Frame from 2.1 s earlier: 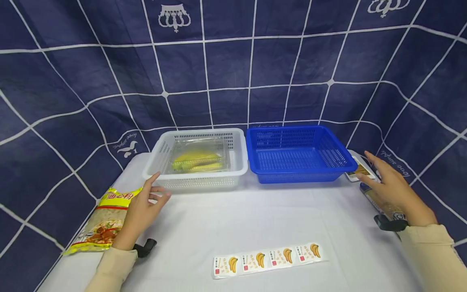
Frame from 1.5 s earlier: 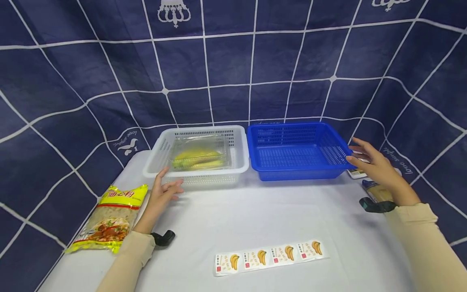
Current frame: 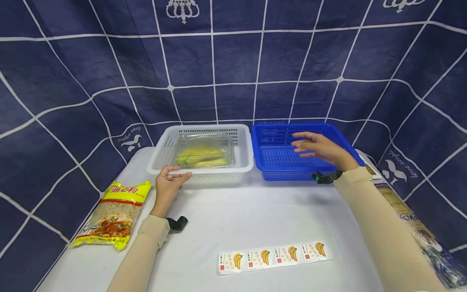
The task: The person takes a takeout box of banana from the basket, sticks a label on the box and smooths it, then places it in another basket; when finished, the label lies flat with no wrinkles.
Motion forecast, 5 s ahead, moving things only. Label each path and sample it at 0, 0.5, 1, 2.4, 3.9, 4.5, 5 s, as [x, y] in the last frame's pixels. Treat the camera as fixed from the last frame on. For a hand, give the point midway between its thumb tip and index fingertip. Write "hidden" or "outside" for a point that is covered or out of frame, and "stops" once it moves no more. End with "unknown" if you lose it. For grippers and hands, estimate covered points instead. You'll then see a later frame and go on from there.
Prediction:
clear plastic box of bananas: [204, 151] [204, 151] [204, 151] [204, 151] [196, 151] [199, 142] [202, 136]
right hand: [295, 140] [270, 140] [252, 137] [223, 135] [211, 139] [217, 131] [227, 126]

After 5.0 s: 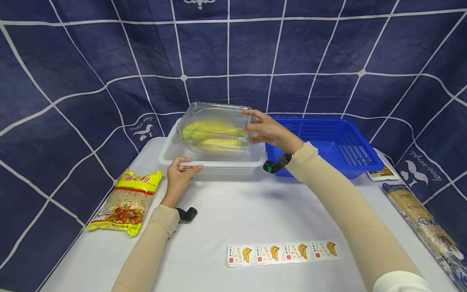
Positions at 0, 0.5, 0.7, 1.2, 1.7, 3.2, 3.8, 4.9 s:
clear plastic box of bananas: [215, 129] [228, 136] [235, 142] [250, 155] [264, 174] [287, 198] stops
left hand: [192, 164] [193, 164] [192, 165] [192, 165] [192, 164] [193, 164] [188, 162] [217, 233]
right hand: [240, 119] [256, 126] [264, 132] [281, 147] [296, 166] [313, 192] [317, 187] [312, 213]

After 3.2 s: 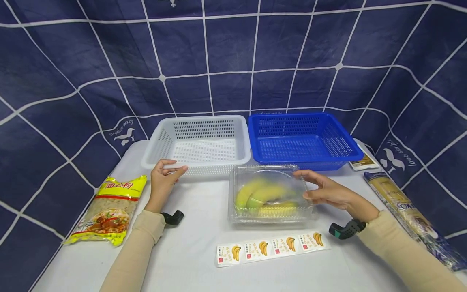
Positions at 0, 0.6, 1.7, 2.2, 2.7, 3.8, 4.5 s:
banana label sticker: [230, 253] [230, 253] [230, 253] [230, 253] [230, 253] [238, 251] [258, 245]
strip of banana labels: [271, 247] [271, 247] [271, 247] [271, 247] [271, 248] [286, 242] [270, 251]
left hand: [176, 166] [171, 164] [203, 235] [208, 265] [209, 267] [230, 257] [212, 260]
right hand: [297, 187] [300, 182] [295, 208] [273, 245] [250, 258] [237, 258] [266, 246]

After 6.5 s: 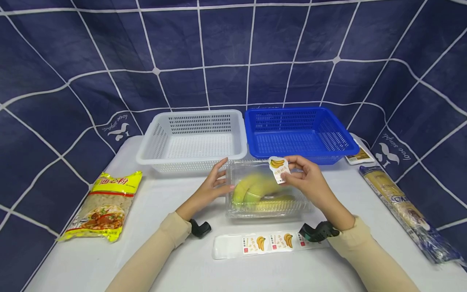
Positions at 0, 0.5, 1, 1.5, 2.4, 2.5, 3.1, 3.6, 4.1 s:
banana label sticker: [279, 170] [276, 164] [271, 171] [268, 177] stops
right hand: [281, 171] [275, 168] [273, 175] [270, 174] [267, 177] [266, 180] [263, 180] [271, 173] [305, 154]

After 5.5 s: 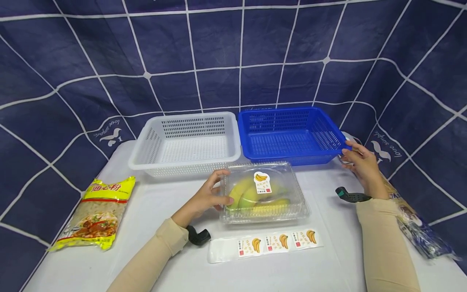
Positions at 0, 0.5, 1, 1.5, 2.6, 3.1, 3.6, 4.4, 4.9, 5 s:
clear plastic box of bananas: [263, 192] [263, 196] [265, 194] [270, 171] [290, 129] [296, 120] [300, 121] [298, 131] stops
banana label sticker: [263, 182] [264, 185] [268, 183] [269, 160] [287, 117] [295, 108] [300, 110] [297, 121] stops
left hand: [228, 188] [227, 190] [228, 188] [225, 165] [251, 119] [262, 110] [273, 108] [275, 116] stops

